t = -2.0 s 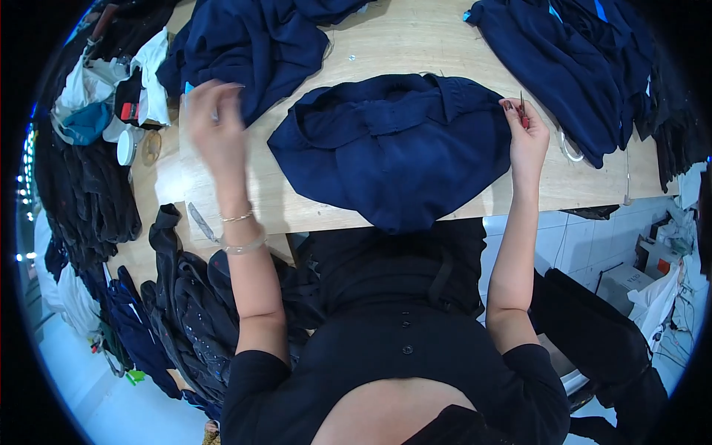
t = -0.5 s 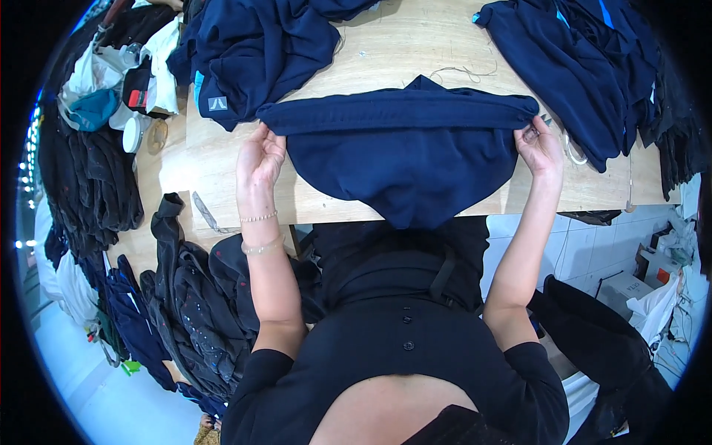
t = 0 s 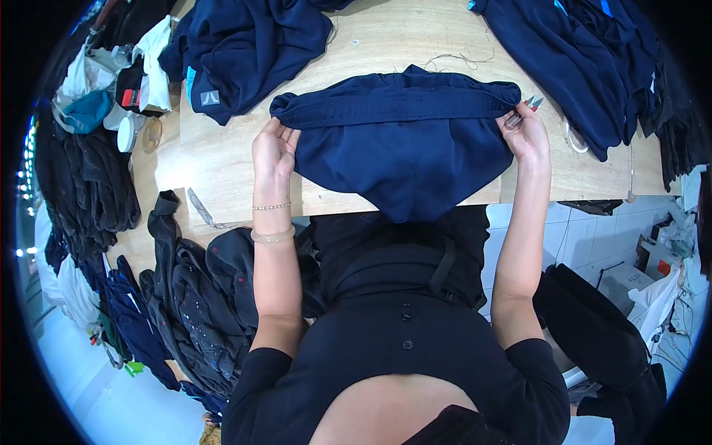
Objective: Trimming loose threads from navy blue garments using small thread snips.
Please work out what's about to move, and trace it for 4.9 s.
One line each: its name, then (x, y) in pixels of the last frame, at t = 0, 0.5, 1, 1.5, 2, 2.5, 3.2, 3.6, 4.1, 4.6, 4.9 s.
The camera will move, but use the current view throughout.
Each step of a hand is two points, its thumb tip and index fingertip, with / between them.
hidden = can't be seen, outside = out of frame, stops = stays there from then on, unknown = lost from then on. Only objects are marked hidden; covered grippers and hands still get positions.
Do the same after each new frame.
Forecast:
red-handled thread snips: (530, 108) (525, 120) (545, 120) (487, 123) (449, 107) (415, 129) (407, 125) (513, 97) (488, 95) stops
left hand: (273, 119)/(284, 112) (273, 134)/(285, 135) (339, 106)/(341, 89) (363, 111)/(365, 111) (381, 119)/(383, 107) (373, 118)/(366, 118) (374, 118)/(369, 118) (370, 101)/(368, 81) (418, 102)/(423, 99) (291, 85)/(297, 84) (419, 114)/(414, 91)
right hand: (517, 101)/(512, 96) (507, 116)/(502, 117) (525, 115)/(515, 107) (465, 118)/(460, 119) (433, 110)/(434, 111) (409, 136)/(423, 138) (402, 131)/(417, 132) (509, 99)/(507, 96) (485, 99)/(487, 99) (491, 101)/(492, 100) (489, 102)/(491, 100)

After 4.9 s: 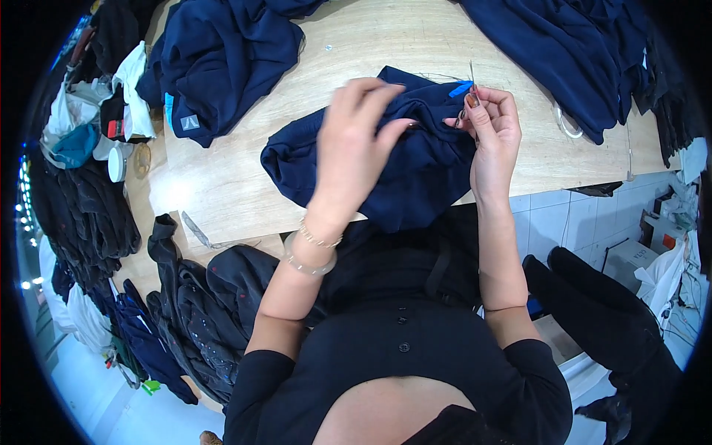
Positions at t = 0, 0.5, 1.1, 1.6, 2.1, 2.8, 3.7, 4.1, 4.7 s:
red-handled thread snips: (474, 91) (446, 130) (426, 109) (428, 99) (409, 90) (414, 93) (413, 96) (415, 93) (388, 92)
left hand: (398, 118)/(390, 95) (397, 88)/(397, 91) (329, 106)/(328, 98) (324, 108)/(330, 107) (365, 115)/(360, 89) (365, 118)/(362, 102) (370, 102)/(372, 96) (356, 94)/(355, 94) (350, 85)/(351, 88)
right hand: (472, 98)/(474, 95) (438, 135)/(454, 136) (419, 118)/(431, 111) (420, 113)/(428, 105) (396, 95)/(399, 82) (388, 103)/(385, 93) (389, 108)/(389, 95) (389, 101)/(402, 79) (389, 100)/(400, 85)

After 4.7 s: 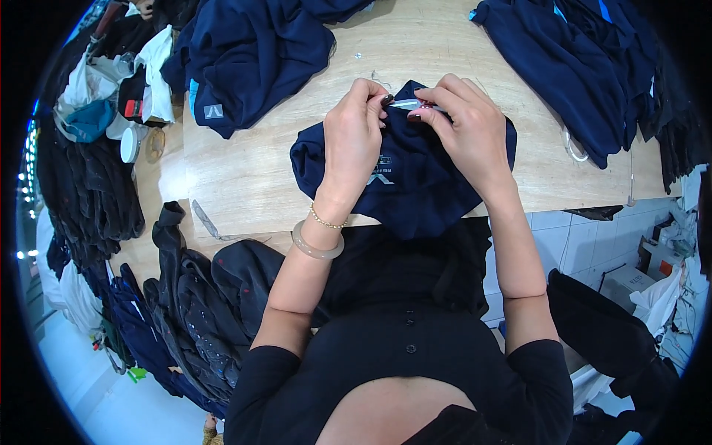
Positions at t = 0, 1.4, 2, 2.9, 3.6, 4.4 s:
red-handled thread snips: (416, 105) (506, 138) (515, 145) (498, 143) (502, 124) (444, 98)
left hand: (380, 93)/(381, 97) (465, 143)/(468, 129) (465, 139)/(466, 135) (469, 139)/(474, 133) (274, 140)/(283, 141) (376, 136)/(370, 127)
right hand: (417, 112)/(427, 99) (492, 139)/(484, 133) (519, 142)/(501, 139) (494, 152)/(506, 153) (480, 123)/(470, 126) (426, 95)/(413, 93)

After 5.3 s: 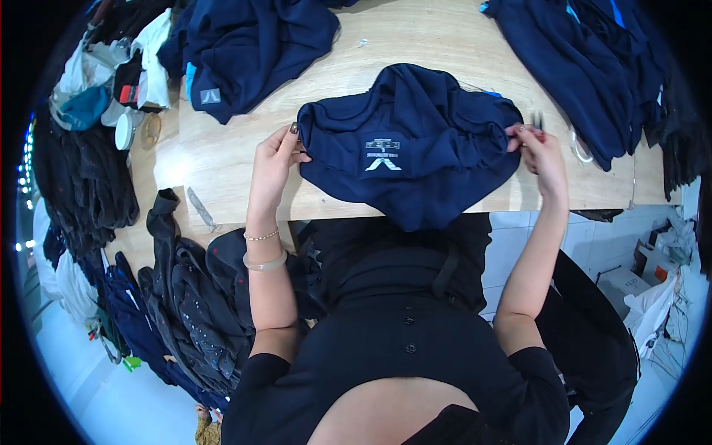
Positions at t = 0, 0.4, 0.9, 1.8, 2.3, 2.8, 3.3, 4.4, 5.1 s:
red-handled thread snips: (536, 129) (537, 109) (533, 122) (545, 122) (540, 121) (533, 120) (541, 125) (459, 117) (517, 124)
left hand: (295, 130)/(307, 132) (275, 113)/(291, 104) (263, 114)/(272, 103) (263, 109)/(283, 103) (283, 117)/(297, 109) (310, 112)/(306, 104) (453, 109)/(457, 100) (432, 83)/(436, 75) (322, 131)/(319, 128)
right hand: (520, 125)/(510, 128) (526, 98)/(521, 102) (529, 107)/(529, 107) (537, 115)/(526, 105) (535, 120)/(524, 109) (526, 118)/(515, 109) (527, 129)/(527, 111) (459, 119)/(468, 131) (499, 136)/(501, 125)

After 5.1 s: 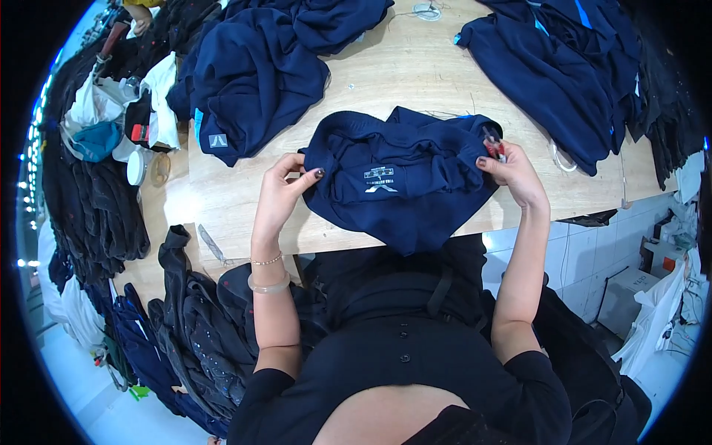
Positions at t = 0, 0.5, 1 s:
navy blue shorts: (403, 178) (378, 120) (244, 71)
red-handled thread snips: (494, 146) (609, 81) (563, 31)
left hand: (317, 172)/(315, 169) (148, 122)/(141, 121) unknown
right hand: (478, 160)/(480, 150) (583, 72)/(593, 65) (530, 44)/(521, 27)

